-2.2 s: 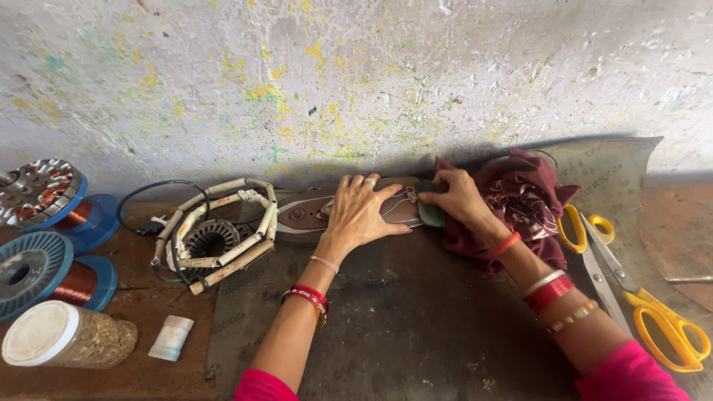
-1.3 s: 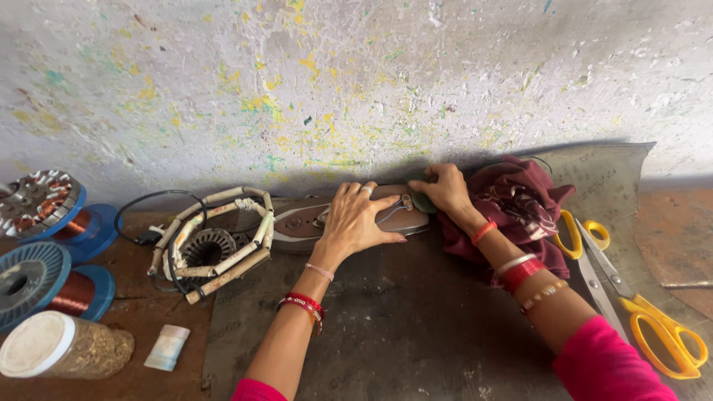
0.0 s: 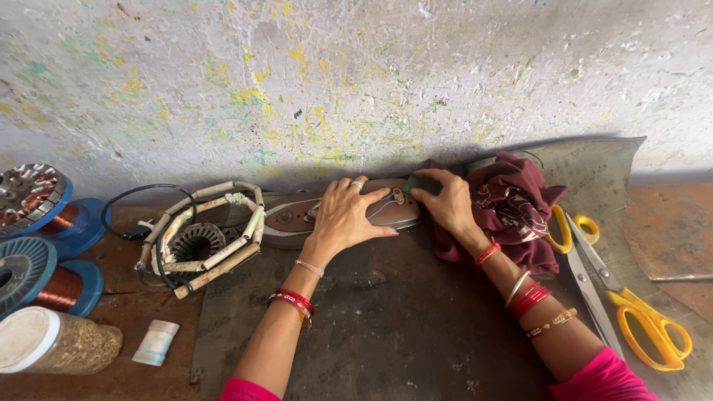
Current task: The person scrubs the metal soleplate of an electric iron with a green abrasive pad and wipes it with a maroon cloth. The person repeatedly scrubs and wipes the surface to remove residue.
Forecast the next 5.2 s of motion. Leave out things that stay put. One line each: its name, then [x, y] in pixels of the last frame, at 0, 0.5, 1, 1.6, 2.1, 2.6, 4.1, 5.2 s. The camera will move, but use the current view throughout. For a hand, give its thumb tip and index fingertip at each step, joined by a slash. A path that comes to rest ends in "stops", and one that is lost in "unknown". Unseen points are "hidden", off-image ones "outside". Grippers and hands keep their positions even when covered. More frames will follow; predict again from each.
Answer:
green abrasive pad: [420, 185] [414, 199] [412, 208] [412, 209] [413, 209] [414, 205] [413, 213] [430, 181]
right hand: [416, 189]/[419, 171] [413, 201]/[418, 193] [411, 204]/[416, 199] [409, 204]/[415, 200] [412, 206]/[418, 204] [413, 206]/[418, 203] [408, 212]/[415, 208] [431, 165]/[428, 171]

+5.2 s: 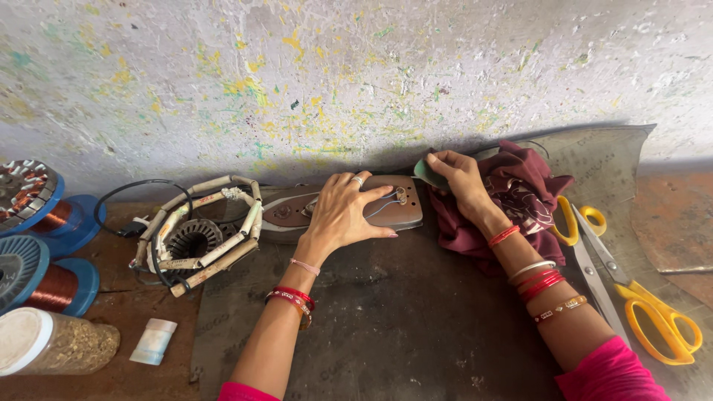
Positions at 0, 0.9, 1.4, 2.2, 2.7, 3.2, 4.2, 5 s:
green abrasive pad: [428, 174] hidden hidden hidden hidden hidden hidden [411, 188]
right hand: [429, 157]/[425, 163] [412, 189]/[408, 180] [417, 190]/[409, 182] [427, 197]/[402, 187] [420, 193]/[398, 184] [429, 195]/[406, 187] [423, 201]/[406, 190] [415, 196]/[414, 174]

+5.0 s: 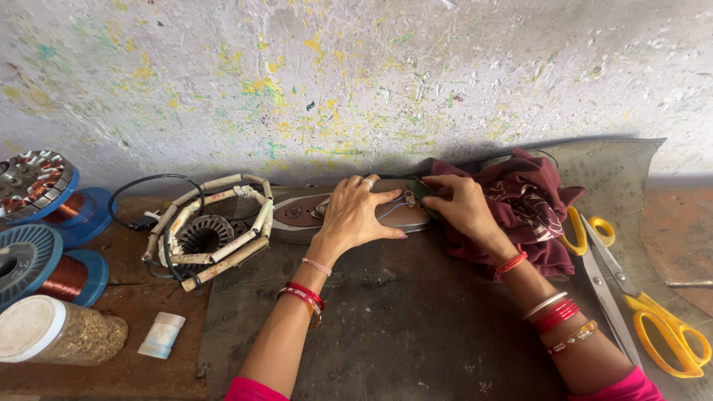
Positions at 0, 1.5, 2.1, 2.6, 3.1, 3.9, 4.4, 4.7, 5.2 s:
green abrasive pad: [424, 190] [422, 202] [421, 198] [423, 200] [433, 230] [423, 205] [424, 206] [424, 199] [426, 197]
right hand: [428, 199]/[428, 177] [416, 188]/[427, 178] [415, 182]/[425, 177] [415, 181]/[424, 177] [423, 207]/[432, 204] [414, 188]/[424, 183] [420, 190]/[428, 183] [420, 197]/[426, 179] [420, 200]/[423, 178]

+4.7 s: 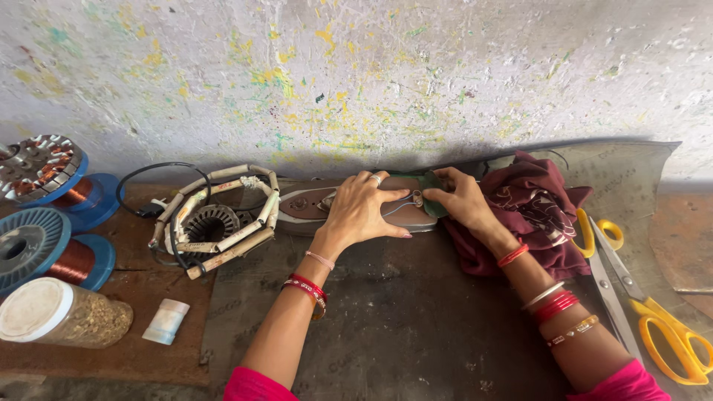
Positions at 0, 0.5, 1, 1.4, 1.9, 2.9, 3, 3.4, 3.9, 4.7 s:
green abrasive pad: [432, 195] [434, 193] [432, 193] [433, 194] [433, 189] [430, 208] stops
right hand: [428, 192]/[435, 175] [428, 195]/[432, 174] [428, 196]/[434, 170] [429, 197]/[432, 168] [428, 191]/[435, 163] [434, 207]/[435, 200] [433, 208]/[440, 201] stops

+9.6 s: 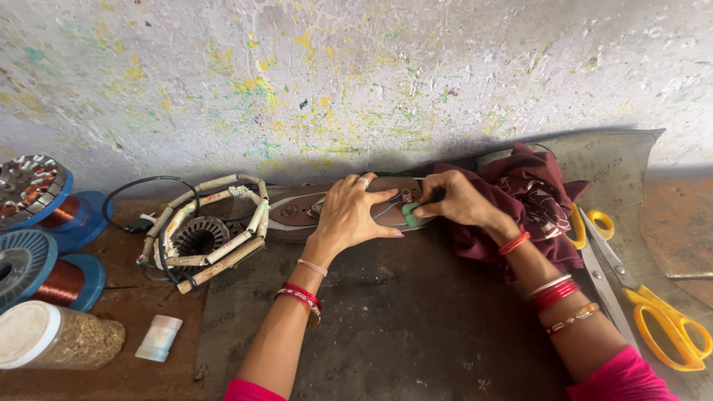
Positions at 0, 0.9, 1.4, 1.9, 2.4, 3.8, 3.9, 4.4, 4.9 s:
green abrasive pad: [413, 214] [409, 215] [413, 214] [421, 211] [420, 210] [416, 196] [416, 205] [410, 209] [417, 208]
right hand: [419, 213]/[428, 205] [413, 217]/[422, 209] [419, 214]/[428, 206] [425, 210]/[434, 203] [425, 210]/[432, 201] [424, 201]/[416, 198] [423, 208]/[415, 202] [420, 213]/[411, 204] [425, 213]/[416, 206]

